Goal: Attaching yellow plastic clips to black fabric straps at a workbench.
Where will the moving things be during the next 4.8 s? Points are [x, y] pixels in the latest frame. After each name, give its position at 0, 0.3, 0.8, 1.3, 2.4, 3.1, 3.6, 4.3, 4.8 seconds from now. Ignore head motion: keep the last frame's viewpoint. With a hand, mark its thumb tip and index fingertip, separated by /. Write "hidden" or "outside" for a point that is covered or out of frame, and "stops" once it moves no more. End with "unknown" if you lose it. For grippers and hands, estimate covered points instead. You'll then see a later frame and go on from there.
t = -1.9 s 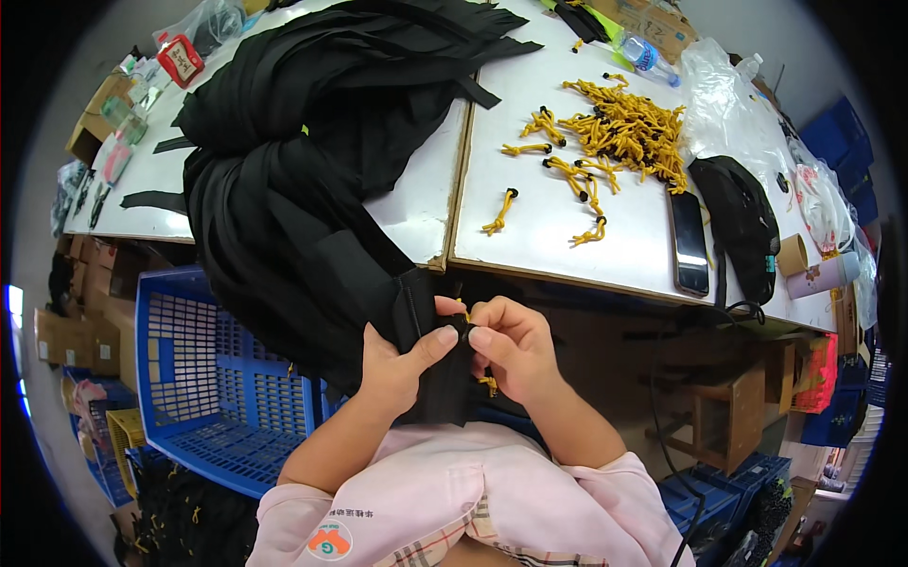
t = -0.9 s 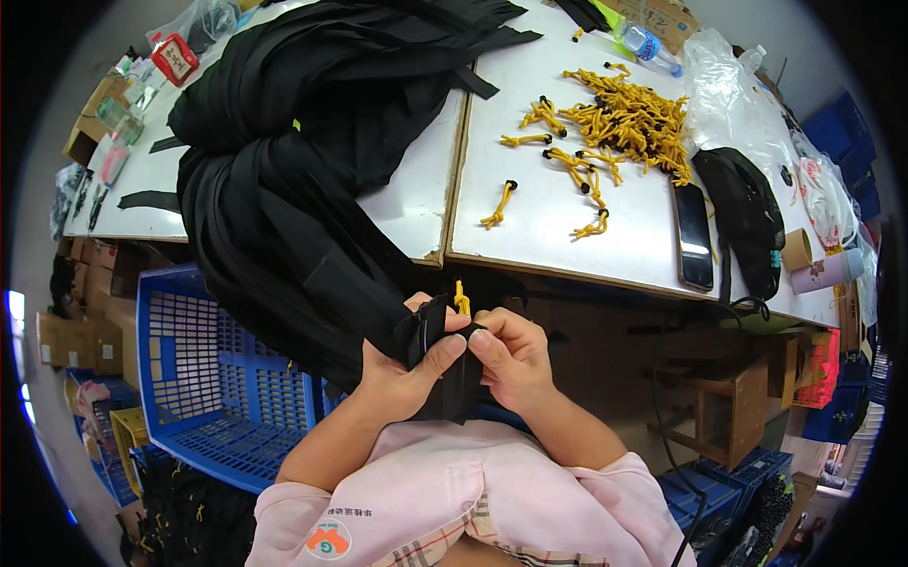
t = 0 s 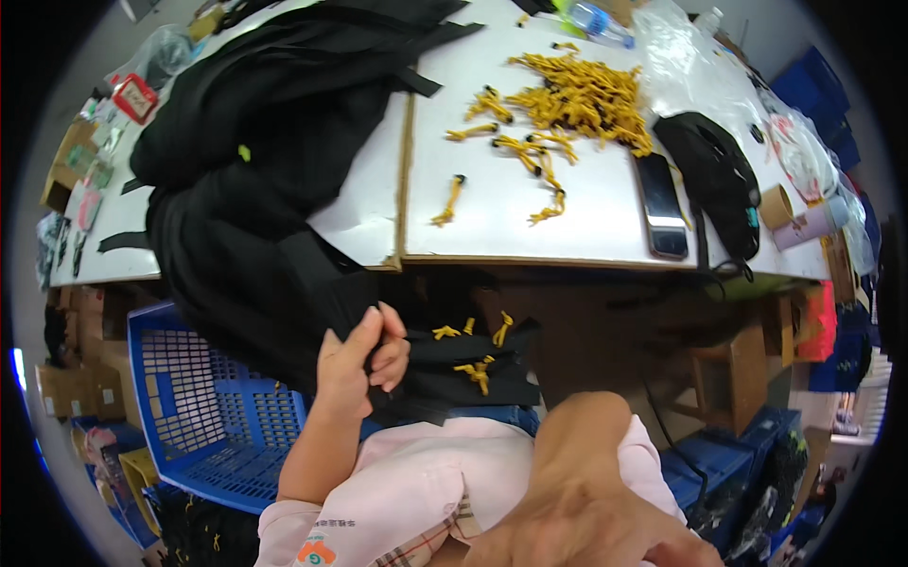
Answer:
bunch of black fabric straps: [345, 303] [364, 310] [369, 314] [357, 323] [365, 302] [371, 318] [385, 337] [382, 330] [359, 337]
yellow cord pull with black clip: [502, 329] [502, 329] [450, 331] hidden hidden hidden hidden hidden hidden
yellow cord pull with black clip: [514, 146] [514, 146] [514, 146] [514, 146] hidden [399, 256] [407, 282] [390, 306] [397, 316]
left hand: [370, 307]/[392, 334] [388, 318]/[411, 345] [411, 364]/[414, 352] [405, 341]/[398, 333] [406, 308]/[403, 297] [413, 318]/[410, 307] [420, 332]/[415, 322] [421, 336]/[422, 327] [409, 332]/[405, 310]
right hand: [750, 558]/outside [737, 536]/outside [405, 345]/[390, 313] [424, 335]/[422, 326] [497, 148]/[510, 140] [436, 268]/[438, 267] [440, 328]/[425, 310] [443, 334]/[427, 322] [427, 338]/[428, 326]

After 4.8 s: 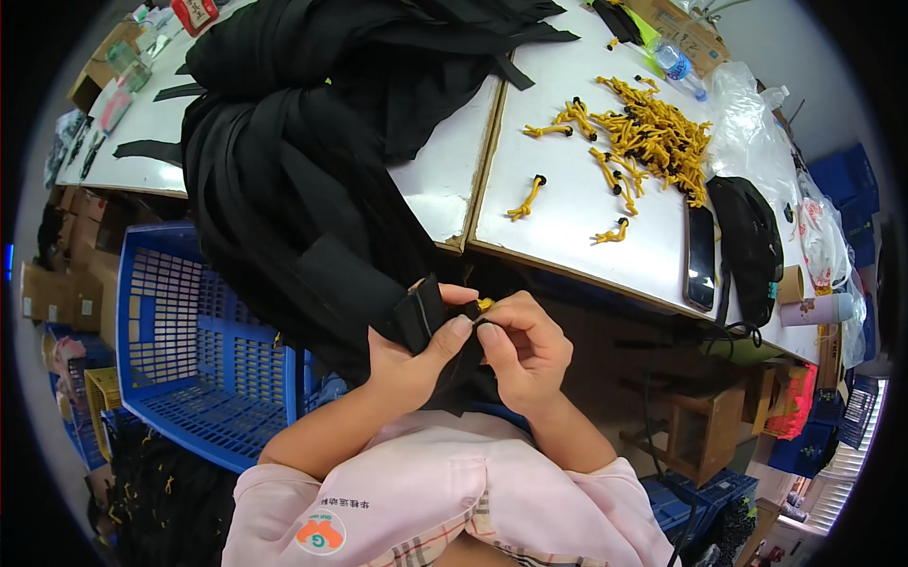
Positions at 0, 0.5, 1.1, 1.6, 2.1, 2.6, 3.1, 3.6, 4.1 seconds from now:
bunch of black fabric straps: [411, 315] [417, 318] [415, 314] [426, 294] [411, 316] [427, 291] [421, 317] [415, 322] [426, 324]
yellow cord pull with black clip: [529, 200] [529, 200] [529, 200] [529, 200] [529, 200] [529, 205] [481, 279] [471, 291] hidden
left hand: [470, 321]/[469, 297] [472, 328]/[478, 304] [471, 318]/[464, 314] [465, 326]/[469, 322] [477, 333]/[476, 318] [469, 305]/[468, 301] [479, 324]/[476, 308] [475, 326]/[471, 305] [478, 341]/[480, 319]
right hand: [483, 330]/[487, 319] [485, 331]/[486, 334] [470, 351]/[478, 338] [476, 322]/[487, 297] [491, 332]/[492, 338] [557, 203]/[545, 174] [493, 323]/[509, 301] [488, 323]/[500, 312] [501, 337]/[498, 339]

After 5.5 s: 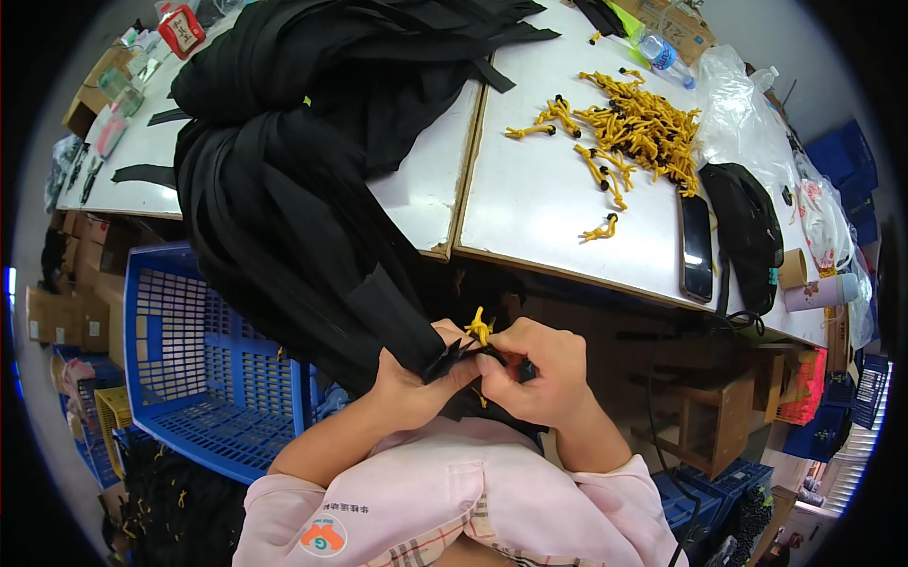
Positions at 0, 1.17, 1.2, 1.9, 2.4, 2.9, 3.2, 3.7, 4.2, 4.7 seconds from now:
bunch of black fabric straps: [418, 343] [405, 309] [407, 308] [413, 351] [413, 296] [411, 319] [407, 316] [405, 318] [414, 326] [401, 287]
yellow cord pull with black clip: [590, 166] [590, 166] [590, 166] [590, 166] [587, 165] [480, 283] [471, 300] hidden hidden hidden
left hand: [480, 365]/[476, 348] [439, 324]/[451, 325] [448, 325]/[452, 323] [483, 338]/[484, 327] [472, 318]/[471, 302] [471, 324]/[470, 312] [463, 321]/[459, 300] [464, 337]/[473, 312] [470, 342]/[475, 318] [440, 298]/[439, 311]
right hand: [486, 360]/[494, 345] [554, 294]/[547, 273] [567, 288]/[551, 270] [491, 330]/[490, 340] [605, 185]/[614, 185] [495, 323]/[488, 307] [484, 328]/[474, 309] [491, 337]/[489, 331] [481, 341]/[485, 341] [446, 384]/[448, 354]

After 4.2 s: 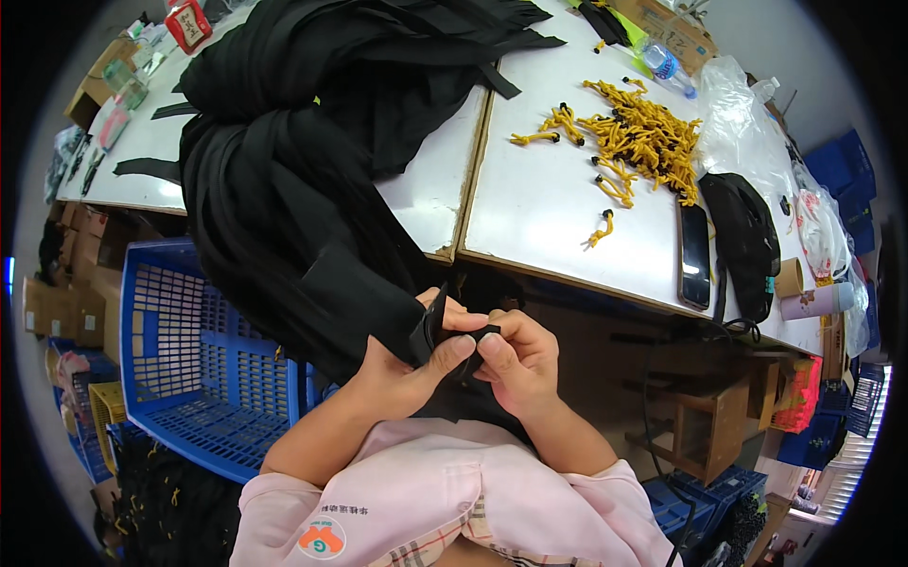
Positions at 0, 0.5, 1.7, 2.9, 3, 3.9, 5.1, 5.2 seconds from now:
bunch of black fabric straps: [416, 329] [403, 289] [391, 301] [396, 313] [394, 316] [405, 328] [405, 300] [397, 308]
yellow cord pull with black clip: [614, 191] [614, 191] [614, 191] [443, 284] [450, 289] [454, 301] hidden hidden
left hand: [472, 345]/[477, 321] [442, 302]/[441, 314] [445, 305]/[453, 303] [455, 317]/[456, 304] [449, 311]/[447, 289] [462, 339]/[471, 310] [438, 303]/[466, 319] [437, 326]/[449, 337]
right hand: [482, 344]/[485, 344] [447, 386]/[449, 357] [530, 200]/[555, 189] [474, 318]/[462, 291] [478, 313]/[478, 291] [483, 338]/[478, 343] [438, 364]/[445, 357] [466, 334]/[480, 328]

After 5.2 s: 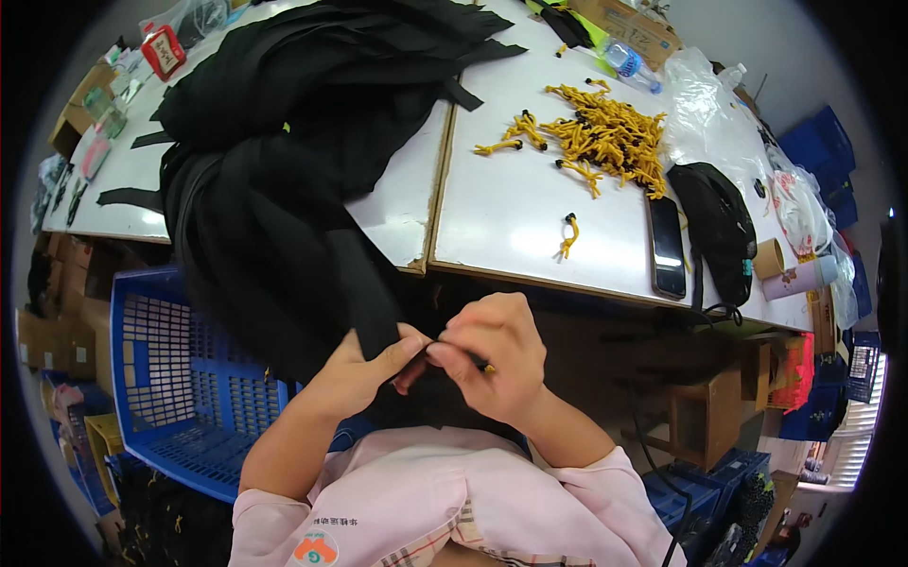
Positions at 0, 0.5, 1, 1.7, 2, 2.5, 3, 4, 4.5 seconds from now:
bunch of black fabric straps: [376, 319] [357, 406] [415, 442] [388, 305] [383, 305] [389, 318] [352, 312] [393, 336] [423, 332]
yellow cord pull with black clip: hidden hidden hidden hidden [549, 221] hidden hidden [464, 295] [446, 324]
bunch of yellow cord pulls: [586, 139] [586, 139] [594, 138] [545, 176] stops
left hand: [415, 334]/[428, 345] [428, 340]/[428, 330] [410, 422]/[426, 391] [437, 322]/[435, 316] [437, 323]/[431, 309] [445, 326]/[440, 313] [407, 316]/[399, 305] [448, 350]/[448, 337] [447, 357]/[447, 341]
right hand: [442, 340]/[454, 332] [439, 340]/[437, 346] [561, 144]/[573, 122] [568, 215]/[570, 200] [549, 224]/[551, 217] [485, 293]/[476, 279] [465, 311]/[461, 297] [474, 342]/[473, 327] [458, 345]/[453, 334]

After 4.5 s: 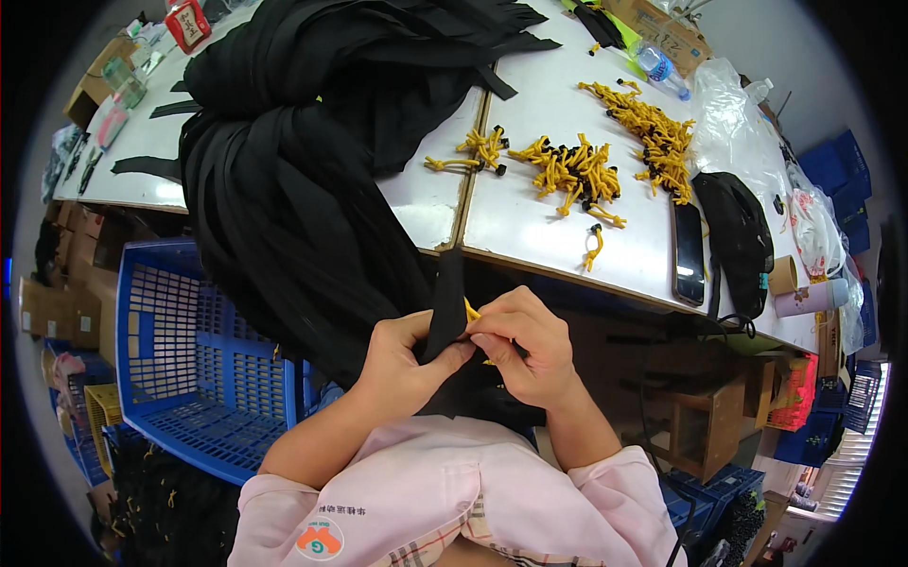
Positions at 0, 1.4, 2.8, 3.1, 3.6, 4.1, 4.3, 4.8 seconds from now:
bunch of black fabric straps: [445, 319] [455, 328] [397, 330] [429, 339] [416, 334] [412, 337] [413, 330] [413, 338]
yellow cord pull with black clip: [470, 312] hidden hidden hidden [450, 338] [460, 337] stops
left hand: [467, 346]/[468, 329] [482, 358]/[486, 327] [435, 332]/[439, 317] [465, 364]/[452, 340] [450, 361]/[454, 346] [455, 366]/[457, 359] [453, 367]/[457, 361] [463, 374]/[463, 361]
right hand: [480, 334]/[477, 323] [504, 343]/[496, 353] [433, 382]/[441, 367] [463, 350]/[472, 333] [460, 359]/[466, 337] [463, 362]/[465, 346] stops

